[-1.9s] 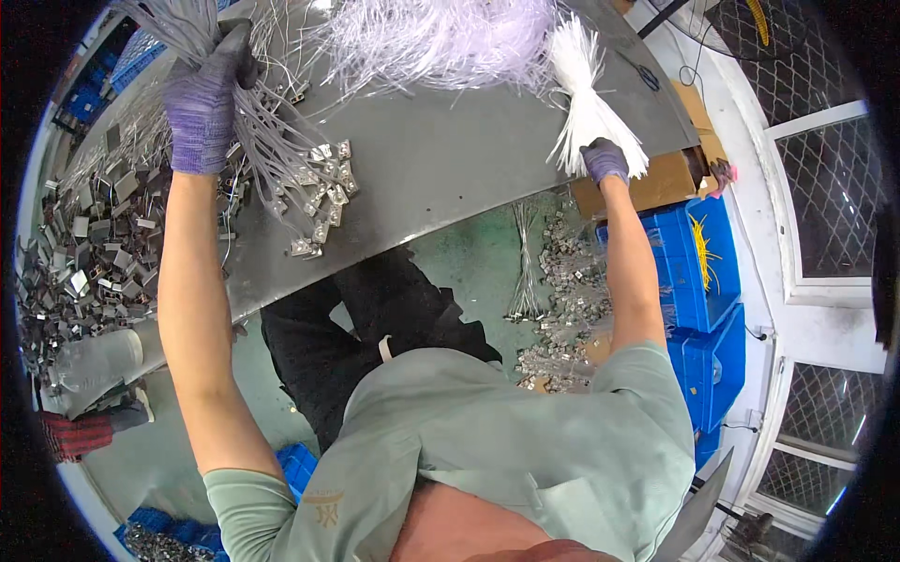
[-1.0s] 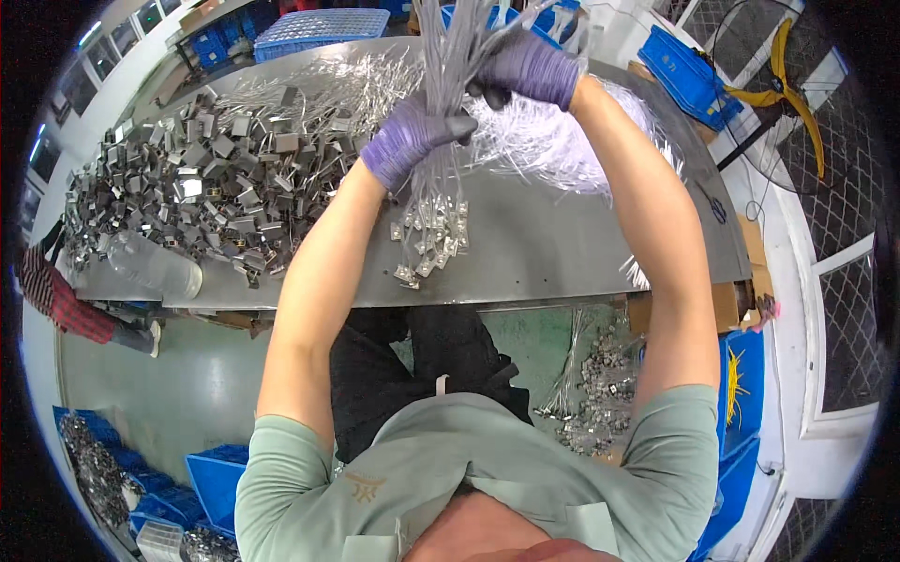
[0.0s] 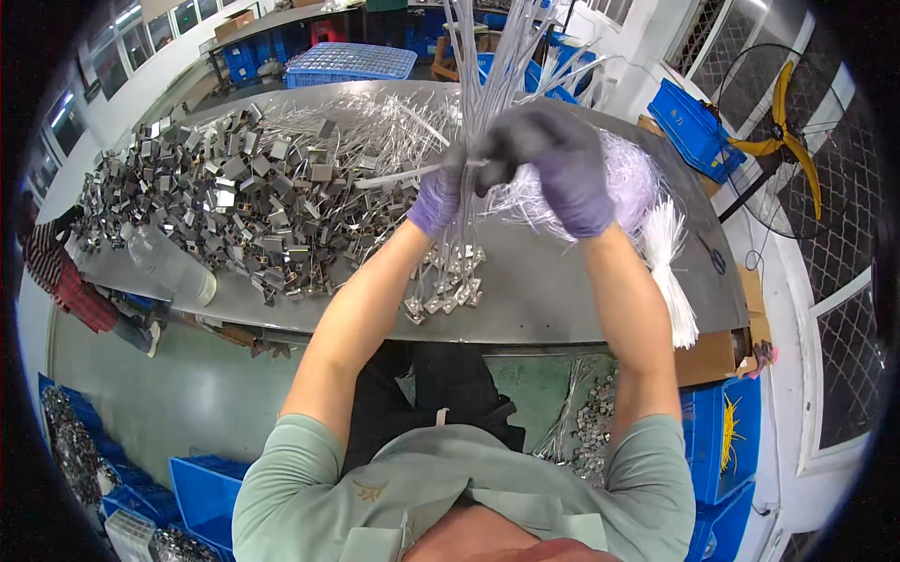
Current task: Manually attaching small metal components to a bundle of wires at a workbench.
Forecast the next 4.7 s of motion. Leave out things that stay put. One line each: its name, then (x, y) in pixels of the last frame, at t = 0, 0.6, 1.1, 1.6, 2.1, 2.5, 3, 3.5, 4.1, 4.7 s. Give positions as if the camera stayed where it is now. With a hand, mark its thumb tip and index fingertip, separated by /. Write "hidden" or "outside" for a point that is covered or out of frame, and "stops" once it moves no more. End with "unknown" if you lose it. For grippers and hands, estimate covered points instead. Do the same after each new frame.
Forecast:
bundle of sleeved wires with metal ends: (468, 162) (482, 166) (464, 163) (473, 158) (474, 156) (464, 161) (462, 177) (460, 188) (459, 185) (458, 170)
white tie strip: (415, 173) (440, 151) (452, 151) (466, 152) (482, 153) (465, 151) (464, 159) (466, 178) (444, 185) (454, 158)
left hand: (464, 148)/(484, 150) (477, 144)/(488, 153) (470, 157)/(469, 142) (493, 166)/(488, 155) (481, 164)/(471, 150) (459, 151)/(446, 140) (442, 172)/(446, 163) (428, 163)/(440, 184) (472, 190)/(465, 177) (461, 166)/(437, 139)
right hand: (508, 134)/(494, 125) (475, 133)/(462, 135) (527, 154)/(523, 144) (496, 153)/(467, 114) (485, 175)/(477, 134) (483, 163)/(466, 137) (510, 158)/(517, 149) (492, 184)/(498, 173) (490, 180)/(470, 160) (480, 165)/(469, 145)

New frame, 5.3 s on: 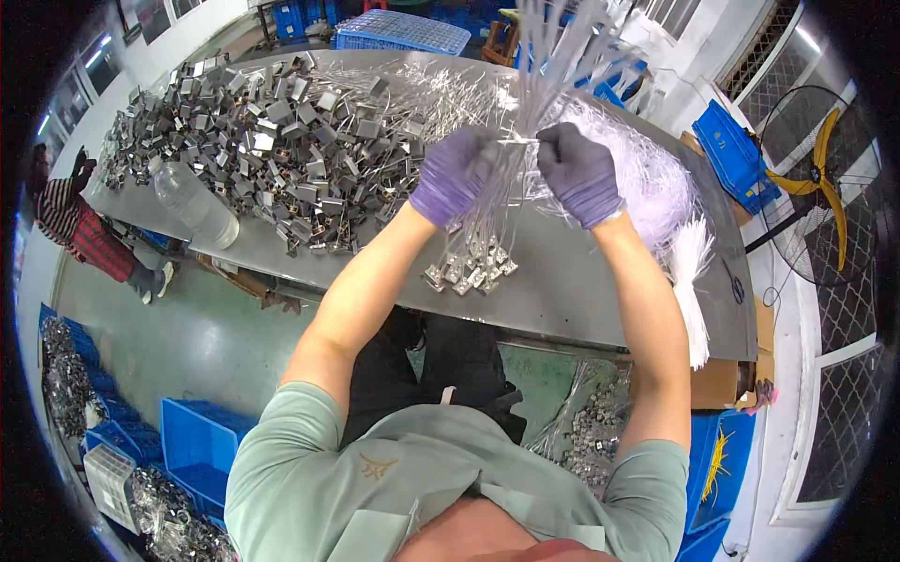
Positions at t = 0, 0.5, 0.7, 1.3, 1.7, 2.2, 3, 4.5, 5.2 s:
bundle of sleeved wires with metal ends: (512, 152) (604, 277) (674, 351) (668, 409) (642, 382) hidden hidden hidden hidden
left hand: (498, 151)/(496, 143) (490, 220)/(491, 210) (480, 265)/(481, 260) (375, 310)/(374, 308) (378, 334)/(374, 329) (369, 336)/(366, 332) (329, 333)/(328, 331) (328, 344)/(327, 340) (325, 342)/(323, 339)
right hand: (541, 147)/(540, 133) (667, 209)/(670, 210) (730, 339)/(734, 316) (664, 389)/(669, 389) (601, 386)/(603, 380) (602, 250)/(602, 257) (620, 210)/(610, 211) (616, 281)/(615, 271) (613, 274)/(618, 292)

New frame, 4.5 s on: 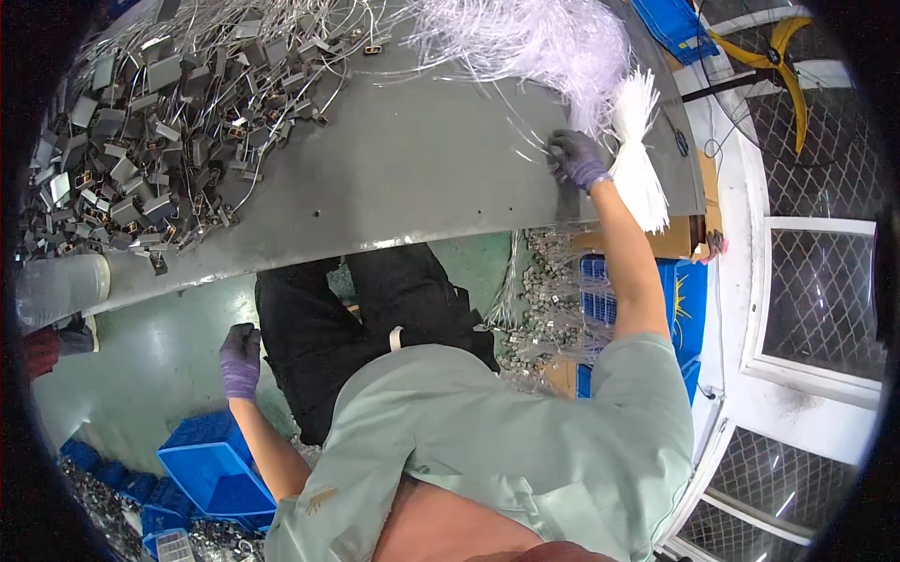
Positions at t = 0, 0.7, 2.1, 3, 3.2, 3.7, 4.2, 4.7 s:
clear plastic sleeve tube: (526, 138) (523, 134) (469, 193) (354, 160) (363, 169) (395, 114) (399, 65) (432, 69)
wire with metal end piece: hidden hidden hidden (260, 187) (260, 187) (272, 171) (305, 235) (315, 226)
left hand: (254, 332)/(250, 329) (249, 334)/(246, 331) (262, 328)/(261, 322) (380, 187)/(386, 187) (343, 196)/(342, 184) (261, 212)/(256, 203) (281, 367)/(279, 356) (273, 374)/(267, 357)
right hand: (557, 148)/(554, 137) (552, 139)/(558, 158) (545, 186)/(532, 189) (396, 249)/(380, 225) (384, 240)/(381, 231) (412, 167)/(404, 167) (373, 110)/(374, 100) (434, 70)/(427, 67)

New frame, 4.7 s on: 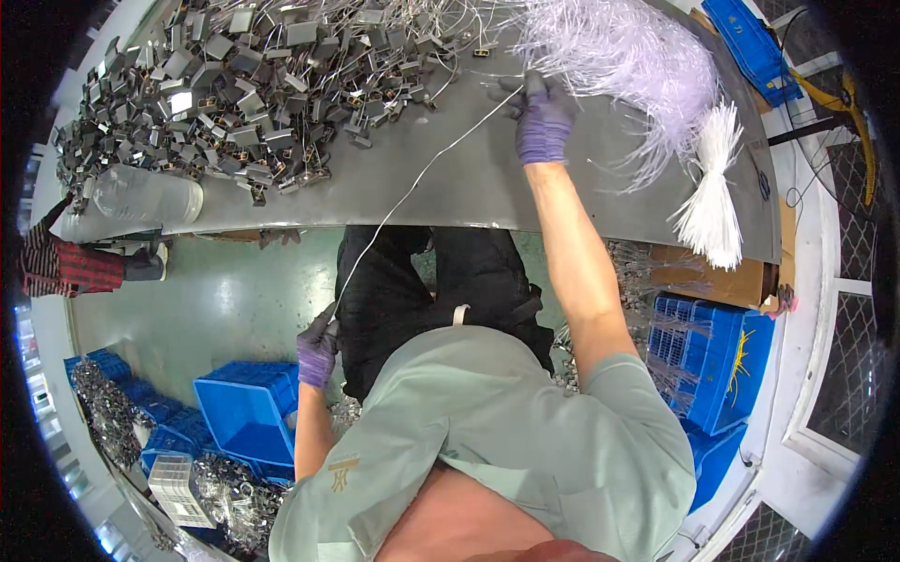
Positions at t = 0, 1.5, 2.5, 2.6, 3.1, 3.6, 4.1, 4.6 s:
clear plastic sleeve tube: (532, 73) (522, 112) (427, 124) (421, 123) (457, 124) (436, 132) (416, 153) (441, 130)
wire with metal end piece: (413, 187) (431, 216) (414, 213) (415, 211) (406, 192) (415, 177) (405, 188) (427, 152)
left hand: (337, 322)/(336, 306) (384, 275)/(382, 268) (396, 253)/(394, 250) (395, 254)/(393, 250) (389, 252)/(390, 245) (388, 235)/(386, 227) (363, 210)/(382, 210) (359, 153)/(390, 158)
right hand: (533, 74)/(527, 72) (474, 156)/(471, 162) (423, 179)/(435, 172) (421, 189)/(432, 181) (424, 161)/(421, 167) (419, 151)/(418, 160) (403, 188)/(411, 184) (399, 176)/(411, 177)

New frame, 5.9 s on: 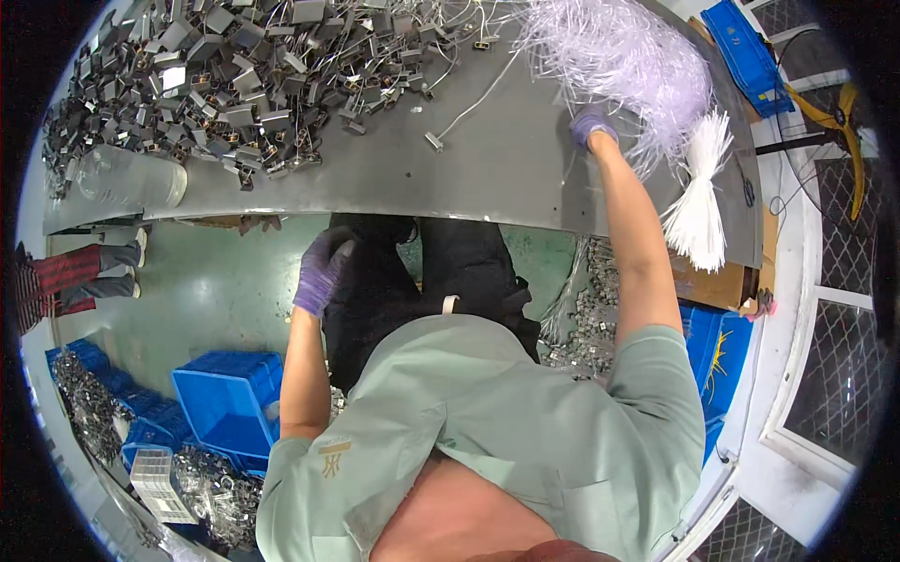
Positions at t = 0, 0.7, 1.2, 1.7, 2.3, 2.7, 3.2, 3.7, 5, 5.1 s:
clear plastic sleeve tube: (571, 101) (562, 131) (530, 123) (437, 116) (403, 72) (425, 70) (420, 63) (400, 81) (448, 83) (448, 83)
wire with metal end piece: hidden hidden (358, 95) (325, 176) (327, 214) (331, 211) (359, 189) (389, 121) (435, 98) (435, 98)
left hand: (349, 248)/(346, 234) (351, 192)/(344, 174) (364, 118)/(347, 101) (330, 236)/(329, 223) (316, 362)/(311, 345) (308, 356)/(301, 334) (340, 300)/(339, 277) (372, 172)/(357, 145) (315, 357)/(322, 361) (313, 372)/(321, 372)
right hand: (570, 119)/(573, 117) (532, 171)/(546, 169) (521, 177)/(521, 171) (371, 172)/(363, 171) (374, 112)/(378, 105) (404, 94)/(405, 89) (376, 138)/(375, 118) (393, 156)/(391, 142) (329, 184)/(328, 180) (327, 180)/(325, 177)

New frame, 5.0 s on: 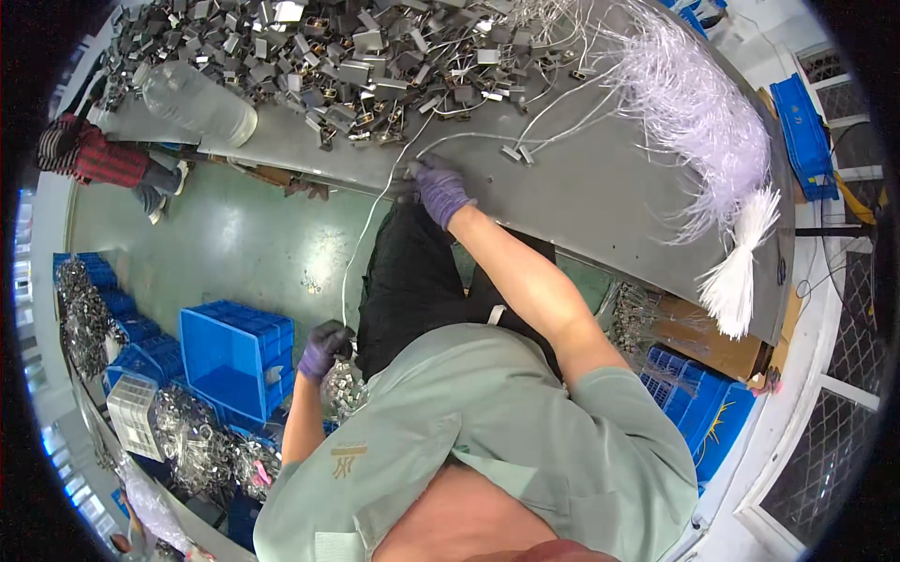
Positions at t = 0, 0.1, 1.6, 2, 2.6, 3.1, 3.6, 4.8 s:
clear plastic sleeve tube: (485, 135) (483, 134) (556, 96) (501, 101) (488, 121) (482, 141) (478, 139) (528, 110)
wire with metal end piece: (371, 211) (371, 216) (410, 201) (418, 198) (430, 186) (435, 193) (444, 205) (453, 215)
left hand: (347, 330)/(352, 335) (339, 344)/(346, 346) (358, 322)/(363, 315) (364, 264)/(372, 269) (382, 248)/(384, 251) (387, 247)/(389, 247) (402, 277)/(408, 273) (417, 186)/(447, 183)
right hand: (409, 165)/(407, 161) (410, 161)/(407, 157) (491, 120)/(488, 116) (449, 153)/(447, 153) (435, 174)/(437, 183) (442, 177)/(446, 186) (450, 176)/(453, 185) (510, 130)/(494, 175)

